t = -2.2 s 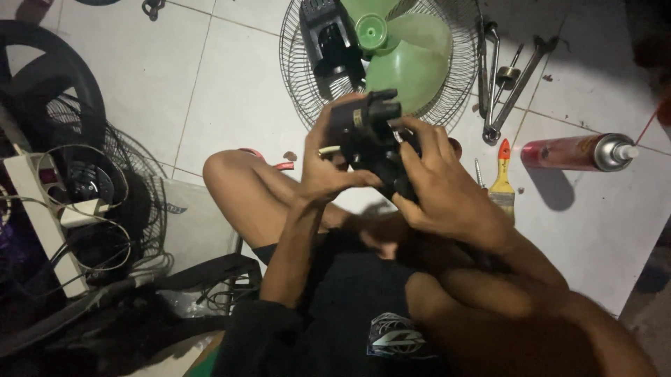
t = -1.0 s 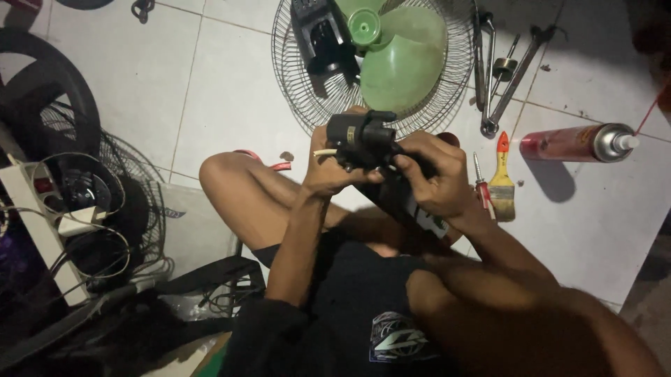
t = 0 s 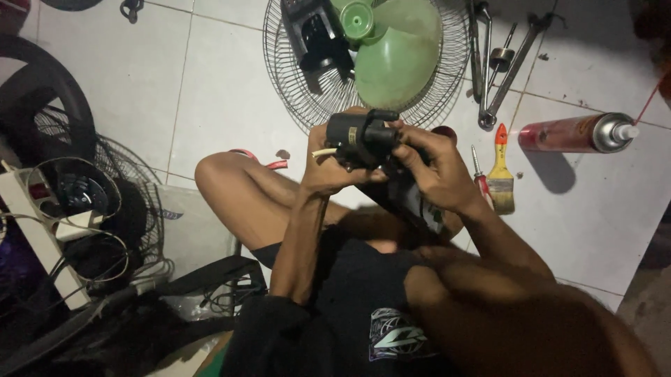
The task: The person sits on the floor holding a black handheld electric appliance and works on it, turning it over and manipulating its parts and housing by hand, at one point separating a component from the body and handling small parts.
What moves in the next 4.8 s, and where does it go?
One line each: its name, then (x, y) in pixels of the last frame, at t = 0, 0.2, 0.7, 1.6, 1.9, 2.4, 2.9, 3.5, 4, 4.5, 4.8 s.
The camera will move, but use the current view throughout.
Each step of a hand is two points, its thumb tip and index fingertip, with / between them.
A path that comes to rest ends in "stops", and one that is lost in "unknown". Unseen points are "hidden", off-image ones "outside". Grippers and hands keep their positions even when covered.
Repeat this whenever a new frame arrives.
black fan stand housing with green buttons: (390, 180) (389, 180) (382, 172) (378, 165) (383, 159) (382, 161) (394, 168) (404, 165) (400, 160) (396, 155) (399, 154)
left hand: (382, 180)/(379, 122) (379, 180)/(374, 126) (367, 166)/(358, 102) (363, 146)/(355, 94) (368, 124)/(329, 85) (382, 139)/(335, 64) (403, 135)/(344, 83) (400, 113)/(368, 76) (393, 105)/(371, 71) (391, 108)/(358, 84) (391, 102)/(365, 67)
right hand: (396, 146)/(394, 160) (395, 147)/(390, 155) (383, 184)/(396, 124) (371, 189)/(382, 124) (368, 177)/(388, 105) (394, 139)/(389, 116) (404, 109)/(404, 103) (410, 102)/(416, 86) (404, 96)/(401, 75) (396, 103)/(401, 100) (403, 97)/(409, 100)

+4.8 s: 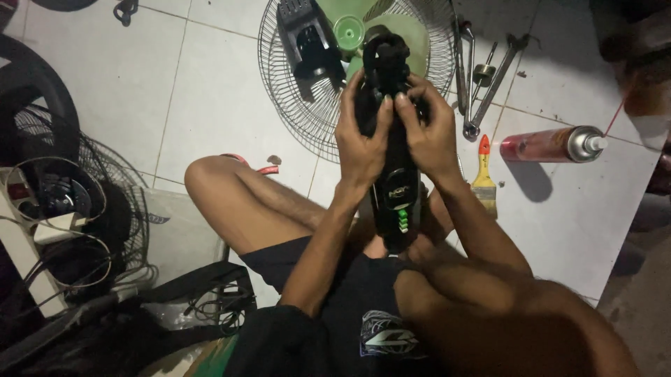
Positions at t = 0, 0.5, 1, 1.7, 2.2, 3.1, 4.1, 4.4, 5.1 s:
black fan stand housing with green buttons: (395, 157) (399, 158) (395, 160) (391, 158) (389, 151) (388, 156) (377, 153) (372, 153) (371, 161)
left hand: (389, 106)/(363, 72) (395, 110)/(373, 81) (383, 106)/(374, 88) (385, 107)/(364, 73) (365, 103)/(370, 79) (372, 111)/(381, 113) (348, 95)/(362, 98) (325, 92)/(359, 84) (316, 91)/(350, 70)
right hand: (399, 102)/(405, 105) (399, 103)/(401, 113) (392, 104)/(388, 118) (400, 102)/(397, 93) (409, 92)/(402, 116) (407, 106)/(395, 110) (396, 136)/(402, 99) (380, 155)/(384, 142) (386, 160)/(396, 165)

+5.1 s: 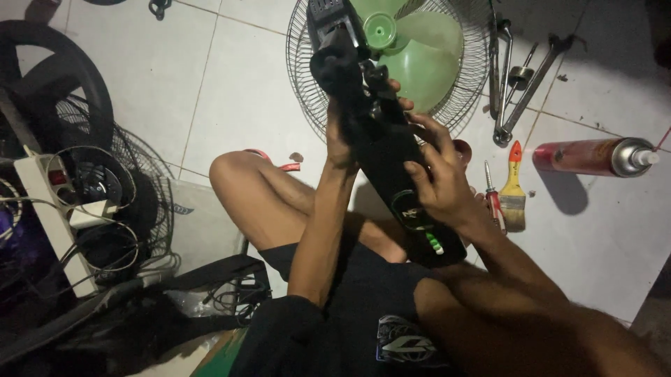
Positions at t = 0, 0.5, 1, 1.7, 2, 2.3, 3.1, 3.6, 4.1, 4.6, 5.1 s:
black fan stand housing with green buttons: (390, 162) (396, 165) (394, 162) (396, 157) (398, 160) (394, 160) (392, 193) (403, 197) (422, 209) stops
left hand: (339, 90)/(374, 70) (344, 94)/(396, 84) (348, 101)/(397, 83) (347, 117)/(386, 95) (348, 111)/(399, 101) (369, 118)/(412, 112) (383, 124)/(409, 130) (393, 100)/(411, 128) (430, 124)/(438, 152) (432, 125)/(455, 142) (416, 125)/(434, 147)
right hand: (405, 162)/(415, 167) (409, 157)/(420, 164) (391, 163)/(417, 158) (399, 158)/(437, 158) (401, 173)/(431, 147) (396, 191)/(428, 135) (440, 138)/(426, 125) (471, 130)/(457, 111) (488, 158)/(504, 174) (488, 156)/(502, 168) (473, 140)/(489, 128)

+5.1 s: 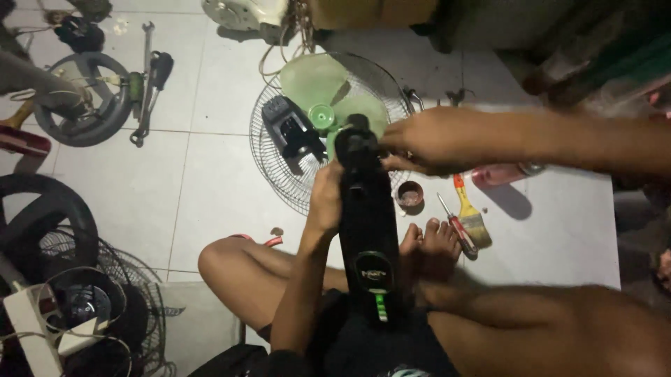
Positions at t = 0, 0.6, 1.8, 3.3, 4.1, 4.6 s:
black fan stand housing with green buttons: (369, 230) (381, 249) (396, 253) (362, 225) (376, 234) (370, 235)
left hand: (343, 162)/(363, 176) (331, 186)/(354, 201) (336, 185)/(357, 193) (338, 159)/(346, 146) (349, 156)/(367, 140) (338, 161)/(354, 151)
right hand: (384, 162)/(396, 152) (359, 169)/(375, 172) (373, 155)/(409, 195) (387, 172)/(386, 163) (399, 151)/(400, 147) (385, 163)/(381, 146)

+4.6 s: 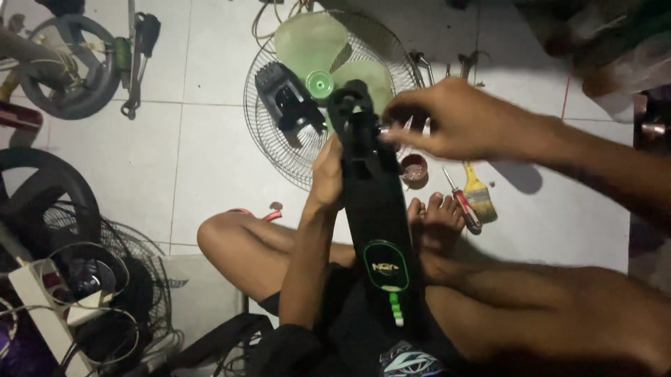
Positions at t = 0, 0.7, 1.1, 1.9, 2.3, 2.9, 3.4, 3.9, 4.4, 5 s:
black fan stand housing with green buttons: (375, 215) (383, 215) (352, 194) (367, 179) (369, 182) (370, 183) (372, 189) (376, 186) stops
left hand: (344, 135)/(361, 124) (348, 143)/(366, 117) (298, 130)/(314, 109) (306, 141)/(329, 124) (287, 140)/(329, 115) (275, 145)/(309, 123) (273, 145)/(309, 128) (282, 145)/(318, 128) (285, 144)/(316, 122) (295, 146)/(327, 126)
right hand: (395, 137)/(390, 119) (397, 141)/(404, 125) (405, 197)/(392, 148) (394, 227)/(380, 150) (393, 218)/(381, 155) (407, 212)/(393, 160) (406, 208)/(390, 157) (408, 211)/(391, 162) (407, 205)/(390, 159) (398, 199)/(384, 154)

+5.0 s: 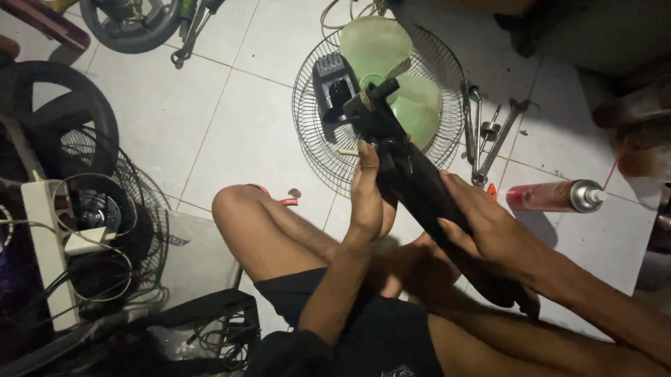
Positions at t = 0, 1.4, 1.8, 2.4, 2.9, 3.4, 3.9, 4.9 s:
black fan stand housing with green buttons: (434, 204) (439, 201) (420, 191) (386, 177) (387, 168) (375, 189) (373, 188) (368, 181)
left hand: (360, 147)/(395, 135) (357, 149)/(397, 125) (371, 157)/(390, 136) (315, 145)/(335, 126) (324, 157)/(352, 130) (328, 160)/(355, 129) (319, 179)/(341, 151) (305, 186)/(329, 154)
right hand: (444, 223)/(444, 176) (425, 212)/(436, 156) (439, 183)/(432, 142) (500, 266)/(451, 172) (490, 239)/(449, 162) (456, 213)/(434, 181) (454, 220)/(446, 214) (464, 206)/(444, 182)

